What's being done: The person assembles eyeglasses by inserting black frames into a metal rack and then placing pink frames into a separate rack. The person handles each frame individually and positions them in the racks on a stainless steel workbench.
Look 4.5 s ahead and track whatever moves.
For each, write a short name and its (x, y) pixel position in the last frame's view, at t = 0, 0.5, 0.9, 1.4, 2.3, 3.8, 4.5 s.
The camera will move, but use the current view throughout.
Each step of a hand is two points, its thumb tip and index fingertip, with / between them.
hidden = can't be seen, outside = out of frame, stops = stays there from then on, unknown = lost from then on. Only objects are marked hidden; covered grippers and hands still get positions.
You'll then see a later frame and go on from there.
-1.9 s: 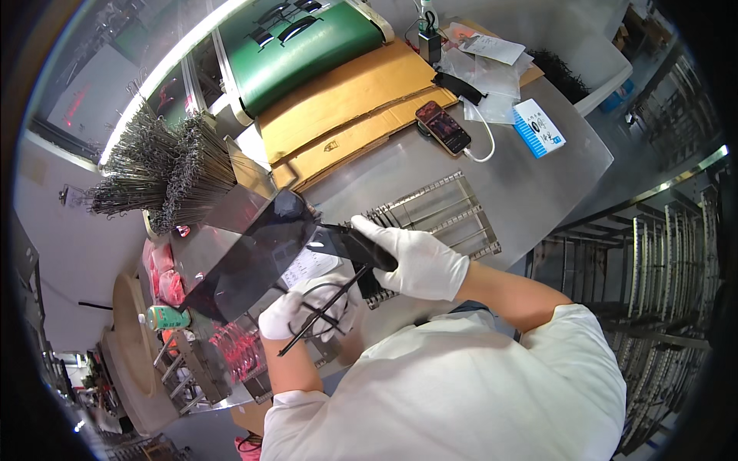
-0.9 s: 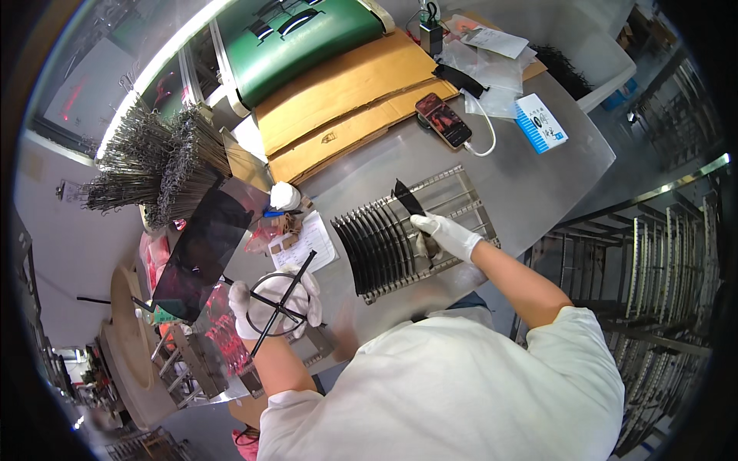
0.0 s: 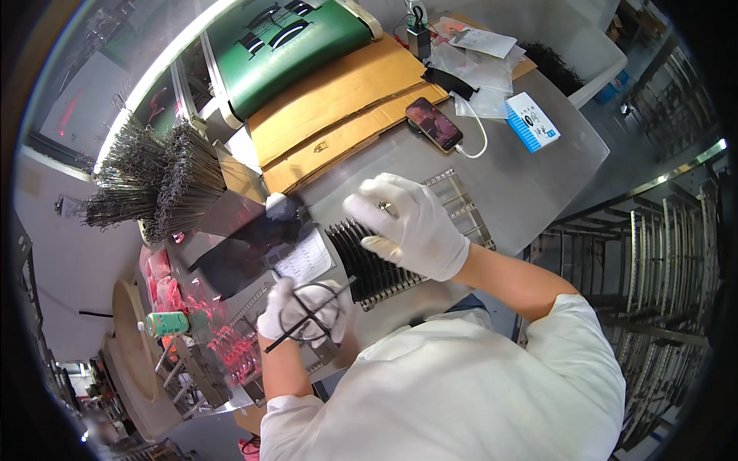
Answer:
black curved eyeglass lens: (254, 244) (342, 237) (432, 208) (408, 229) stops
black plastic ring sprue: (310, 315) (324, 332) hidden hidden hidden hidden hidden
pink eyeglass frame with sprue: hidden hidden hidden hidden hidden (184, 244) (313, 342)
left hand: (277, 277)/(340, 298) (336, 317)/(348, 323) (175, 185)/(153, 117) (336, 210)/(341, 193) (281, 254)/(288, 241) (174, 263)/(180, 260) (279, 361)/(266, 346)
right hand: (371, 241)/(355, 196) (381, 239)/(346, 191) (437, 217)/(430, 197) (401, 238)/(401, 228) (392, 239)/(410, 190) (446, 173)/(439, 170) (336, 358)/(324, 357)

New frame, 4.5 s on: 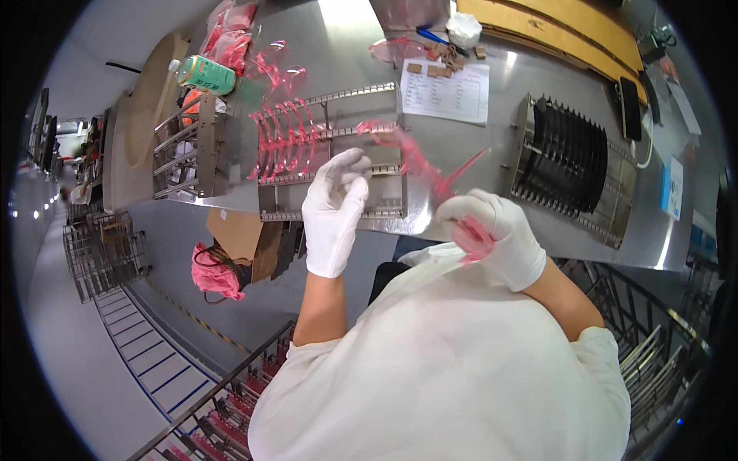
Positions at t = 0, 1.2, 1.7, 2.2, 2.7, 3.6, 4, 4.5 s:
pink eyeglass frame with sprue: (442, 188) (460, 205) (452, 237) (469, 220) (426, 222) (420, 214) (413, 214) (423, 209)
pink translucent eyeglass lens: (473, 236) (486, 253) (507, 296) (518, 254) (482, 206) (465, 206) (454, 201) (468, 202)
left hand: (364, 182)/(356, 153) (431, 249)/(425, 202) (420, 220)/(395, 175) (376, 203)/(360, 149) (386, 202)/(401, 217) (378, 179)/(397, 212) (364, 178)/(388, 208) (381, 192)/(394, 189)
right hand: (452, 227)/(447, 216) (463, 249)/(462, 235) (472, 289)/(462, 271) (483, 256)/(476, 241) (488, 181)/(427, 203) (475, 181)/(416, 198) (473, 180)/(408, 203) (481, 182)/(420, 194)

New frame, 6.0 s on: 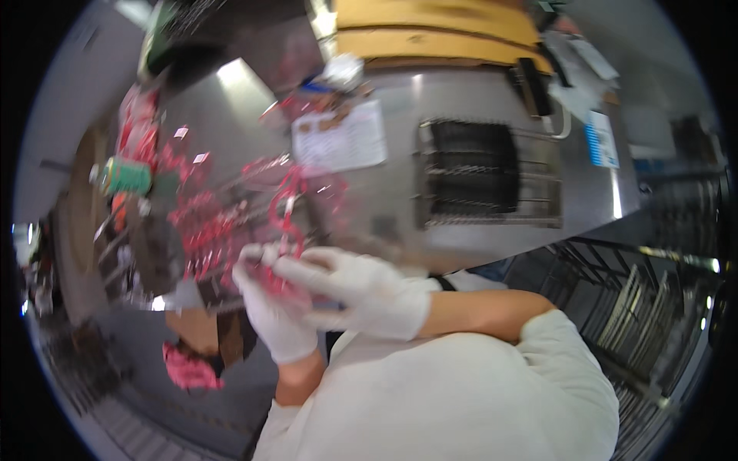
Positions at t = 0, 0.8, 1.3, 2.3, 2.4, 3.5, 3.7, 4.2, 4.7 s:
pink eyeglass frame with sprue: (284, 225) (264, 251) (254, 263) (198, 254) (196, 261) (182, 273) (185, 272) hidden hidden
pink translucent eyeglass lens: (283, 282) (354, 259) (350, 274) (331, 221) (325, 222) (239, 220) (241, 216) (226, 221) (226, 221)
left hand: (236, 266)/(256, 249) (253, 271)/(241, 245) (278, 266)/(267, 247) (204, 274)/(214, 263) (199, 273)/(211, 264) (194, 292)/(202, 287) (199, 297)/(209, 295) (74, 207)/(78, 199) (163, 150)/(166, 149)
right hand: (313, 312)/(280, 261) (342, 242)/(314, 225) (323, 251)/(301, 261) (324, 226)/(316, 190) (323, 221)/(315, 193) (233, 217)/(248, 207) (237, 216)/(255, 196) (245, 207)/(239, 182) (214, 249)/(199, 230)

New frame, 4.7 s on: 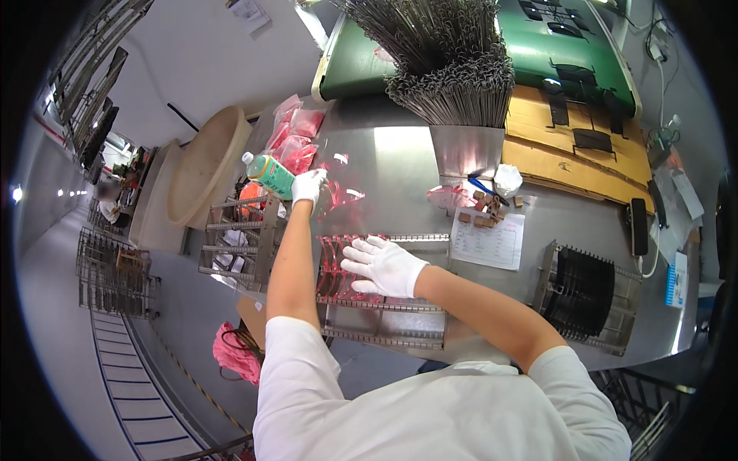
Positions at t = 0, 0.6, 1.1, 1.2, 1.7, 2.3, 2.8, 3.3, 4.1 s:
pink eyeglass frame with sprue: (337, 188) (400, 301) (410, 315) (408, 315) (402, 306) (448, 304) (456, 296) (441, 280) (388, 293)
left hand: (323, 172)/(327, 173) (365, 319)/(374, 303) (382, 334)/(389, 317) (379, 333)/(385, 315) (411, 339)/(412, 322) (439, 351)/(455, 338) (449, 343)/(463, 324) (425, 312)/(436, 302) (365, 295)/(377, 296)
right hand: (357, 284)/(349, 262) (429, 361)/(428, 306) (439, 376)/(434, 338) (438, 378)/(433, 342) (490, 320)/(515, 265) (493, 305)/(497, 288) (501, 298)/(496, 292) (492, 302)/(493, 284) (439, 314)/(428, 301)

